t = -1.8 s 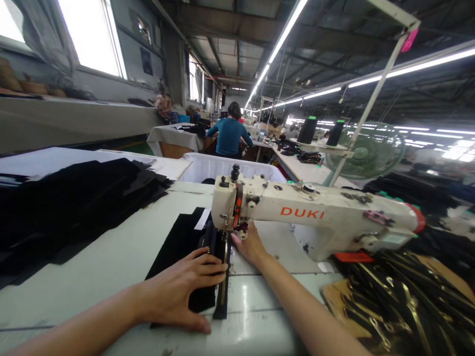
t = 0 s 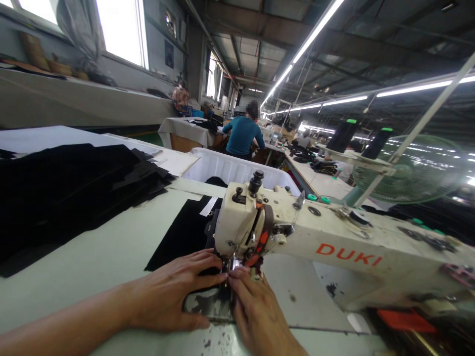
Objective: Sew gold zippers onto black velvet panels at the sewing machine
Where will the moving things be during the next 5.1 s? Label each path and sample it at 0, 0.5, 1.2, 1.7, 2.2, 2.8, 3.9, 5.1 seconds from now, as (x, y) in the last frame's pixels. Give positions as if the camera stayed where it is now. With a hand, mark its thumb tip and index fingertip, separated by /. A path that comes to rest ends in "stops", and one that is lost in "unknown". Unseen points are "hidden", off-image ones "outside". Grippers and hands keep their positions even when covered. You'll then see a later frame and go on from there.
black velvet panel with white label: (186, 235) (171, 284) (271, 305) (273, 324) (269, 317) (269, 310) (271, 304) outside
gold zipper: (226, 269) (210, 249) (218, 315) (217, 325) (220, 326) (221, 316) (224, 310) (225, 338)
plain black velvet panel: hidden hidden (37, 187) (157, 314) (160, 307) (165, 300) (171, 291) (149, 347)
left hand: (202, 327)/(226, 277) (205, 288)/(207, 268) (83, 186)/(61, 193) (201, 349)/(187, 355) (197, 336)/(227, 296) (191, 335)/(228, 299) (200, 321)/(233, 287) outside
right hand: (243, 299)/(225, 277) (244, 297)/(227, 287) (235, 328)/(224, 300) outside/(216, 319) outside/(217, 321) (239, 322)/(227, 299) (242, 305)/(224, 279) outside

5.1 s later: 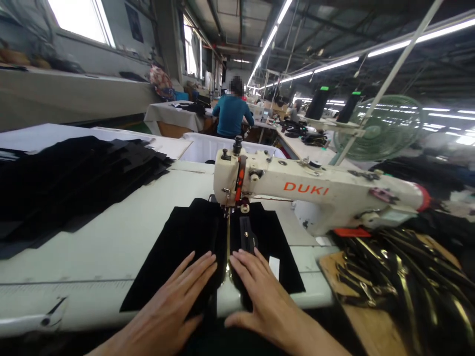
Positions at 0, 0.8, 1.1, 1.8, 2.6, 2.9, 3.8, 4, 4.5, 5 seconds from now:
left hand: (204, 301)/(220, 264) (199, 286)/(218, 265) (201, 291)/(224, 269) (192, 298)/(225, 276) (194, 305)/(227, 285) (192, 305)/(228, 282) (189, 302)/(223, 282) (187, 301)/(224, 282) (191, 304)/(227, 286) (191, 311)/(229, 284)
right hand: (227, 318)/(230, 257) (240, 282)/(225, 272) (238, 287)/(226, 277) (235, 294)/(219, 280) (234, 299)/(222, 278) (236, 293)/(219, 280) (227, 282)/(221, 283) (226, 281)/(221, 285) (235, 290)/(228, 274) (233, 294)/(221, 279)

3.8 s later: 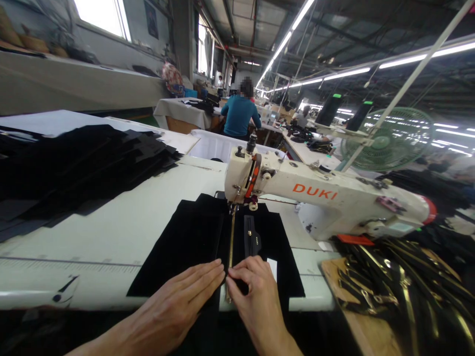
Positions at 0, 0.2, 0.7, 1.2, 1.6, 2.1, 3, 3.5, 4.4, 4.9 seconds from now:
black velvet panel with white label: (270, 252) (270, 252) (269, 253) (269, 252) (268, 251) (265, 242) (266, 242) (268, 250) (266, 243) (265, 235)
gold zipper: (232, 245) (232, 245) (231, 249) (231, 247) (232, 248) (232, 246) (233, 248) (232, 248) (232, 240) (232, 231)
left hand: (194, 292)/(230, 275) (192, 291)/(231, 275) (196, 294)/(232, 280) (195, 301)/(234, 278) (198, 302)/(234, 279) (210, 296)/(238, 278) (206, 295)/(236, 282) (200, 300)/(237, 280) unknown
right hand: (231, 277)/(225, 277) (230, 276)/(225, 279) (238, 286)/(233, 268) (236, 289)/(226, 272) (242, 291)/(233, 273) (243, 266)/(242, 276) (245, 282)/(240, 277) (239, 282)/(226, 276) (229, 268)/(229, 276) unknown

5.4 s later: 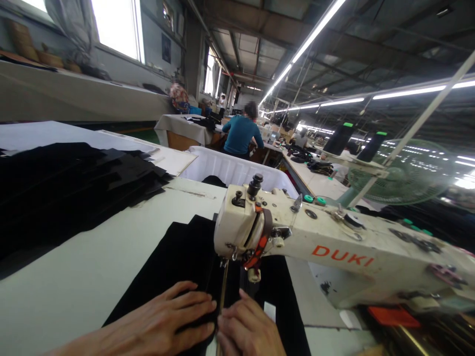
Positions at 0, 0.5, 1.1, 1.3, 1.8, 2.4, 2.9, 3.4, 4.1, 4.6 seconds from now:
black velvet panel with white label: (269, 302) (270, 286) (268, 282) (269, 283) (270, 281) (268, 279) stops
gold zipper: (223, 292) (224, 287) (224, 278) (223, 278) (225, 277) (226, 273) (228, 272) (224, 269) stops
plain black velvet panel: (171, 275) (180, 254) (182, 254) (181, 252) (182, 250) (181, 252) (181, 251) (181, 249) stops
left hand: outside/(223, 337) (194, 331)/(224, 292) (205, 292)/(223, 286) (202, 287)/(220, 281) (203, 295)/(229, 288) (203, 298)/(224, 289) (203, 299)/(225, 288) (196, 296)/(223, 285) (194, 291)/(228, 285) (196, 291)/(230, 284)
right hand: (220, 325)/(216, 327) (226, 293)/(218, 293) (228, 283)/(225, 278) (228, 283)/(226, 279) (230, 286)/(223, 277) (236, 272)/(235, 263) (242, 283)/(237, 271) (233, 281)/(225, 274) (230, 282)/(224, 281) (226, 287)/(221, 280)

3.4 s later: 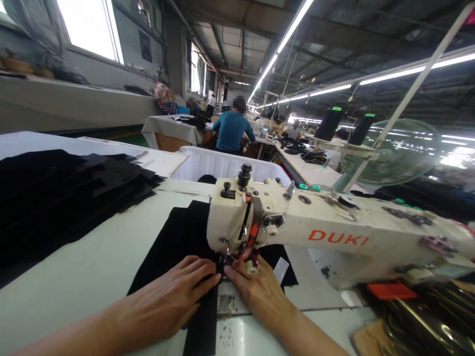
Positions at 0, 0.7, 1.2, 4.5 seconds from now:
black velvet panel with white label: (269, 267) (269, 267) (269, 266) outside
gold zipper: (223, 265) (224, 265) (223, 268) outside
plain black velvet panel: (177, 249) (178, 246) (176, 246) outside
left hand: (196, 295)/(224, 281) (193, 291)/(228, 280) (196, 290)/(230, 278) outside/(146, 347)
right hand: (234, 276)/(224, 270) (230, 277)/(224, 276) (227, 282)/(221, 276) outside

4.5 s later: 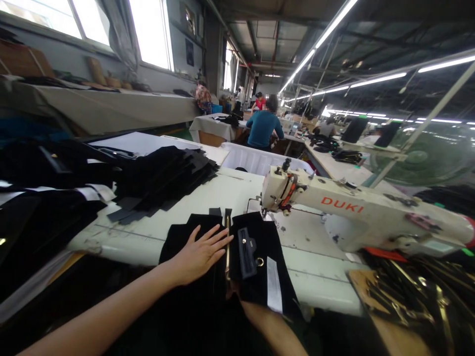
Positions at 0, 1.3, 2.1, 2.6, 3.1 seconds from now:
black velvet panel with white label: (261, 267) hidden (265, 272) (266, 272) (292, 274)
gold zipper: (228, 252) (232, 265) (232, 263) (232, 261) (256, 267)
plain black velvet panel: (191, 262) (196, 269) (196, 267) (196, 265) (221, 259)
left hand: (223, 250)/(234, 238) (233, 274)/(239, 239) unknown

